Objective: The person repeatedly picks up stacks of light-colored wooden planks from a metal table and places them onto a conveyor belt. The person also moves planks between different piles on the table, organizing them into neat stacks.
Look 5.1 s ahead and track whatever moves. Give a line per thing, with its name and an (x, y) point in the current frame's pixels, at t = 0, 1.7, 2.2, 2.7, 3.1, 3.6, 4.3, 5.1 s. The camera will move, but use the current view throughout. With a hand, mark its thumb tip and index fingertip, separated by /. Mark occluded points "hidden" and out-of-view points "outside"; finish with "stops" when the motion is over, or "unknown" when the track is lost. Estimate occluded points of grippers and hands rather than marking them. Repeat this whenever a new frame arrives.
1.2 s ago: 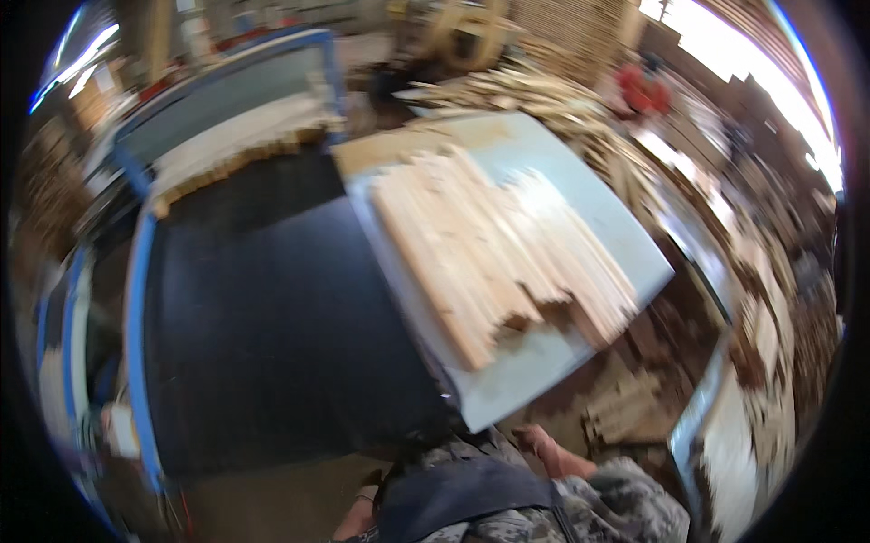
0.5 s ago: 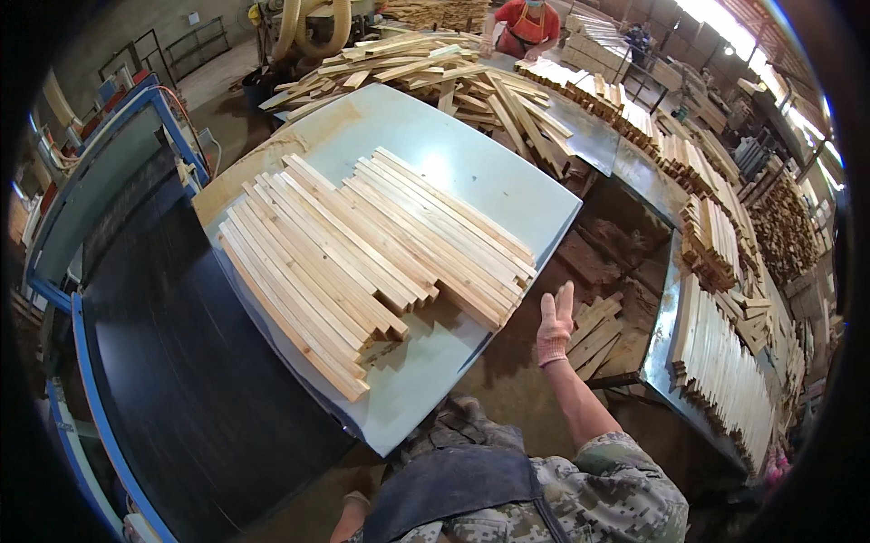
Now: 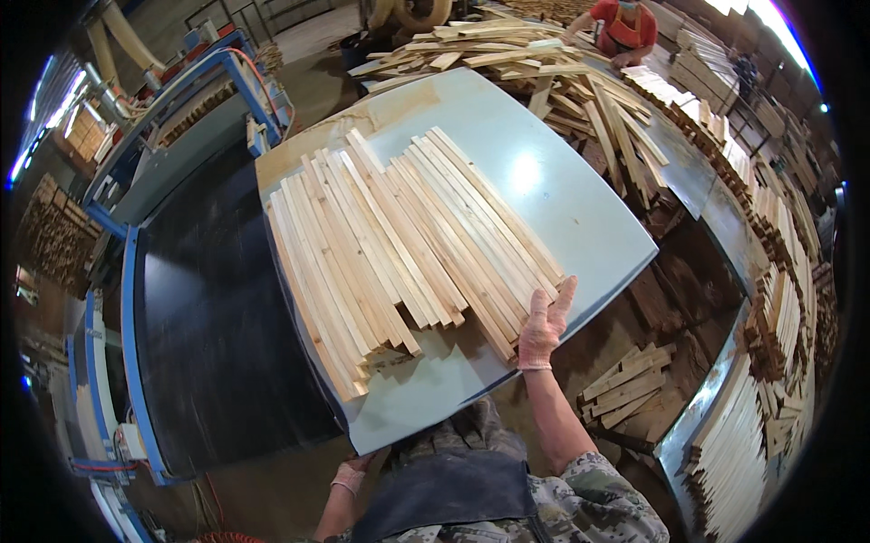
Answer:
bundle of pale wooden planks: (401, 251) (193, 376) (163, 378) (169, 382) stops
left hand: (376, 451)/(381, 450) (187, 433)/(177, 436) (334, 516)/(337, 510) (328, 447)/(332, 446) (382, 404)/(381, 408) (461, 397)/(454, 399) (619, 384)/(613, 376) (707, 437)/(720, 416)
right hand: (541, 296)/(569, 283) (242, 365)/(262, 357) (212, 380)/(231, 378) (379, 465)/(386, 455) (536, 510)/(533, 514) (499, 517)/(492, 518) (622, 497)/(617, 504) (694, 497)/(693, 509)

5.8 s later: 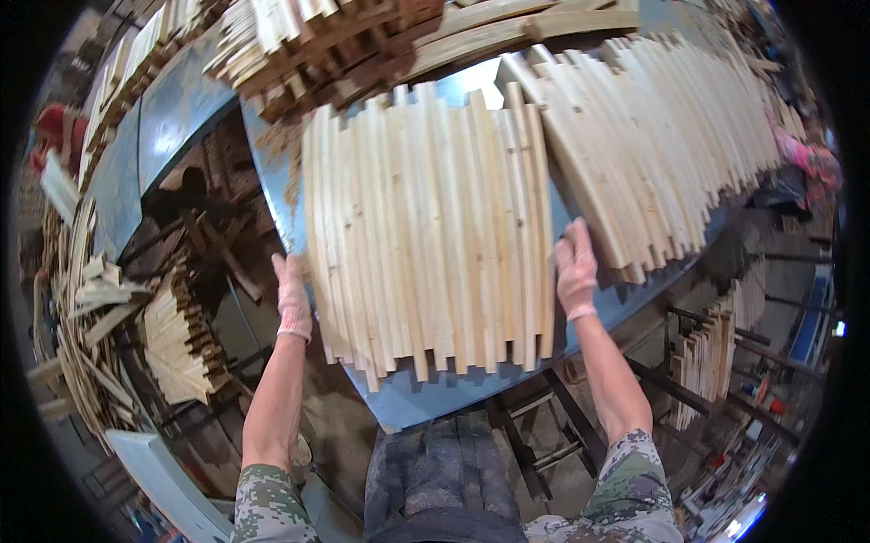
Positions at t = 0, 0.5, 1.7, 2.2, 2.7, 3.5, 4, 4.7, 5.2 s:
bundle of pale wooden planks: (428, 233) (407, 284) (222, 508) (237, 532) outside outside outside stops
left hand: (296, 256)/(290, 254) (329, 326)/(328, 302) outside outside outside outside outside outside outside
right hand: (561, 244)/(576, 222) (518, 272)/(516, 258) (203, 484)/(195, 461) (199, 505)/(196, 498) outside/(220, 540) outside outside outside outside

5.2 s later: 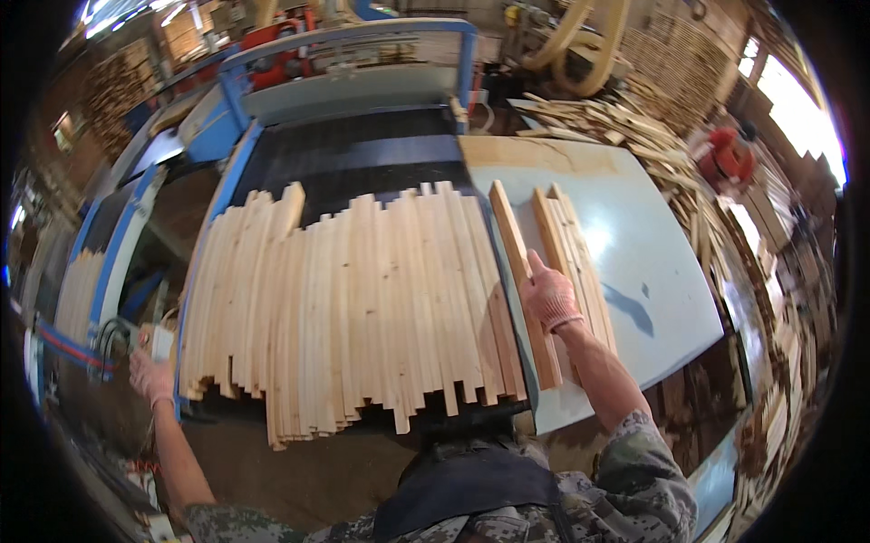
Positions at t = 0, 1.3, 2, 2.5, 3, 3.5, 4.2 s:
single narrow wooden plank: (525, 282) (628, 326) hidden hidden hidden hidden hidden
left hand: (159, 359)/(135, 349) (625, 438)/(617, 442) (703, 421)/(697, 427) (738, 392)/(730, 392) (743, 359)/(737, 363) (761, 345)/(753, 347) (772, 292)/(764, 278)
right hand: (528, 278)/(534, 254) (602, 466)/(601, 457) (588, 504)/(584, 503) (671, 470)/(672, 475) (718, 408)/(714, 411) (757, 358)/(753, 363) (774, 343)/(775, 349)

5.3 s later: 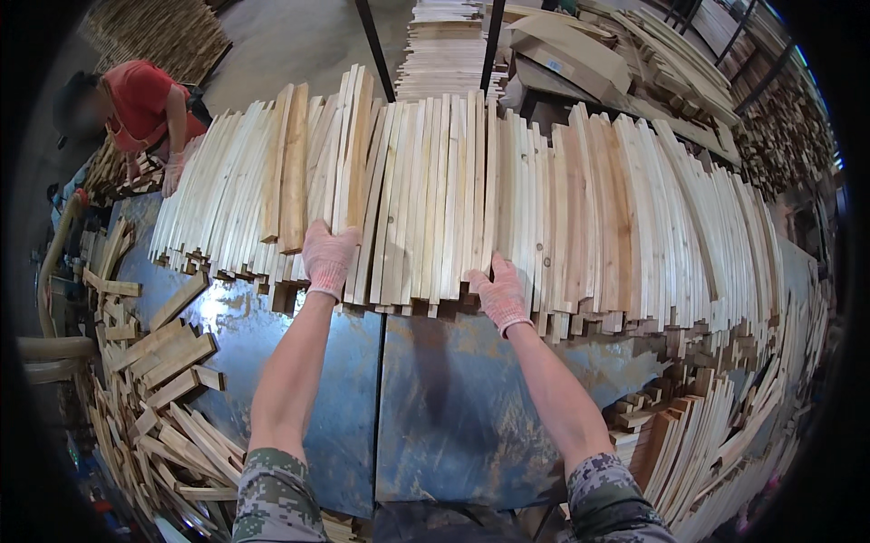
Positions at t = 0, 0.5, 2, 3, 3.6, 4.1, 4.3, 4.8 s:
bundle of pale and tan wooden planks: (424, 201) (412, 198) (393, 191) (389, 207) (411, 208) (419, 251) (426, 340) (434, 451)
few pale and brown wooden strips: (345, 152) (368, 182) (365, 176) (364, 196) (401, 200) (408, 246) (413, 338) (426, 450)
left hand: (352, 233)/(331, 234) (361, 276)/(323, 257) (335, 278)/(299, 273) (338, 280)/(300, 264) (358, 243)/(330, 242) (369, 329)/(337, 312) (367, 410)/(343, 398) (385, 495)/(365, 480)
right hand: (471, 270)/(498, 251) (475, 270)/(502, 249) (461, 255)/(494, 251) (444, 301)/(480, 236) (495, 202)/(514, 207) (491, 288)/(517, 289) (499, 372)/(520, 365) (491, 478)/(520, 462)

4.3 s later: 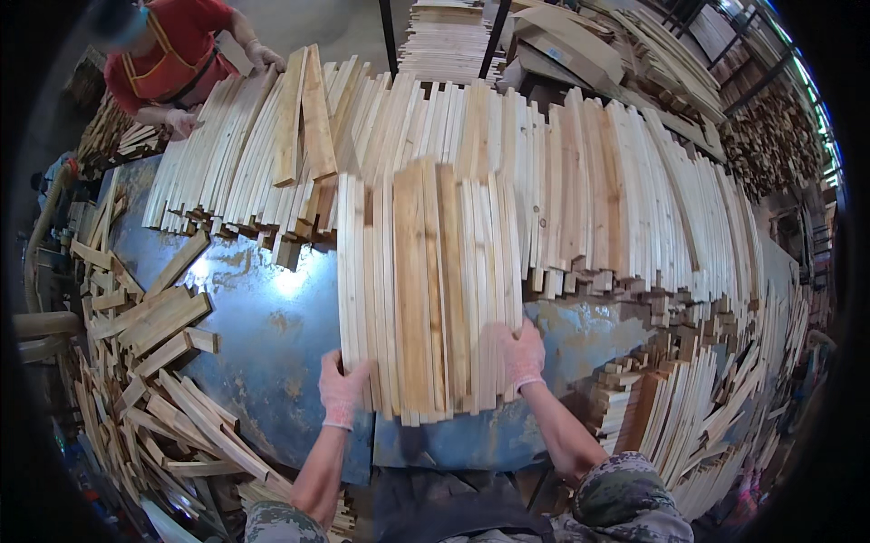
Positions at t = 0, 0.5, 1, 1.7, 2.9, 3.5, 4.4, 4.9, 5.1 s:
bundle of pale and tan wooden planks: (430, 292) (434, 410) (439, 431) (439, 431) (439, 431) (437, 424) (326, 512) outside outside
few pale and brown wooden strips: (419, 288) (426, 399) (428, 412) (418, 420) hidden hidden hidden hidden hidden
wide golden-brown plank: hidden hidden hidden hidden (419, 409) (422, 414) (329, 501) outside outside
left hand: (369, 365)/(343, 355) (383, 460)/(361, 446) (426, 477)/(396, 447) (405, 467)/(393, 450) (361, 443)/(330, 422) (377, 438)/(366, 415) (320, 540)/(304, 517) outside outside
right hand: (498, 326)/(516, 323) (489, 439)/(515, 425) (445, 450)/(474, 432) (441, 474)/(452, 466) (554, 459)/(582, 441) (500, 414)/(510, 392) (398, 472)/(381, 440) outside outside

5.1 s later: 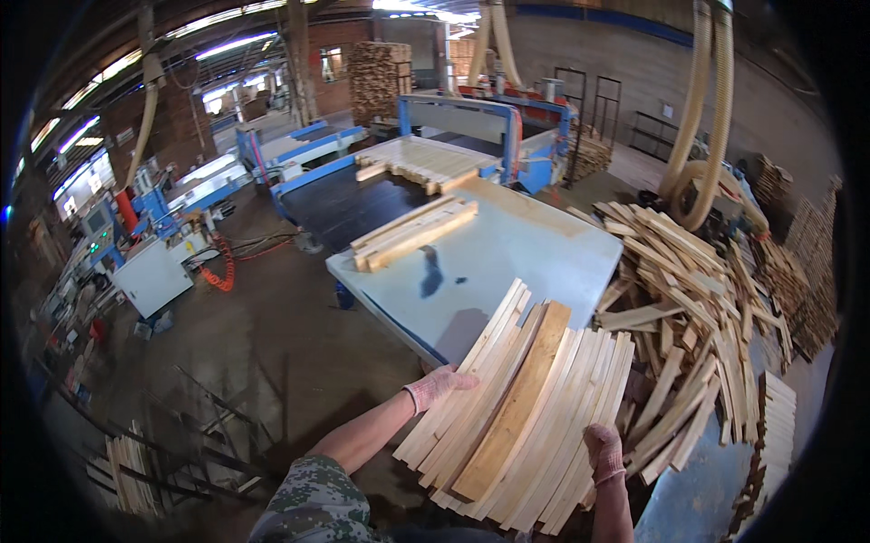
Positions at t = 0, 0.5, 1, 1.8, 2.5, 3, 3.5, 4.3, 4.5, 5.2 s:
small bunch of wooden planks: (421, 233) (421, 233) (421, 233) (421, 240) (408, 233) (392, 226) (334, 192) (317, 179) (317, 179) hidden
single narrow wooden plank: (404, 221) (404, 221) (404, 221) (404, 226) (389, 217) (379, 208) (322, 177) (308, 169) (308, 169) hidden
bundle of pale and tan wooden planks: (523, 407) (492, 354) (494, 306) (456, 266) (427, 243) (411, 237) (347, 202) (329, 186) stops
wide golden-brown plank: (517, 403) (483, 351) (497, 308) (464, 270) (446, 258) (433, 252) (354, 204) (339, 187) (340, 185) (366, 208)
left hand: (479, 382)/(482, 376) (463, 327)/(447, 311) (479, 283)/(463, 264) (417, 229)/(407, 230) (405, 235)/(399, 220) (391, 226)/(387, 216) (332, 196)/(330, 191) (328, 194)/(329, 187) (332, 190)/(333, 188) (357, 215)/(370, 203)
right hand: (598, 429)/(595, 427) (557, 378)/(566, 374) (559, 339)/(570, 343) (522, 302)/(520, 304) (485, 281)/(499, 303) (472, 278)/(479, 294) (373, 215)/(383, 222) (347, 202)/(356, 209) (348, 208)/(358, 215) (343, 229)/(356, 237)

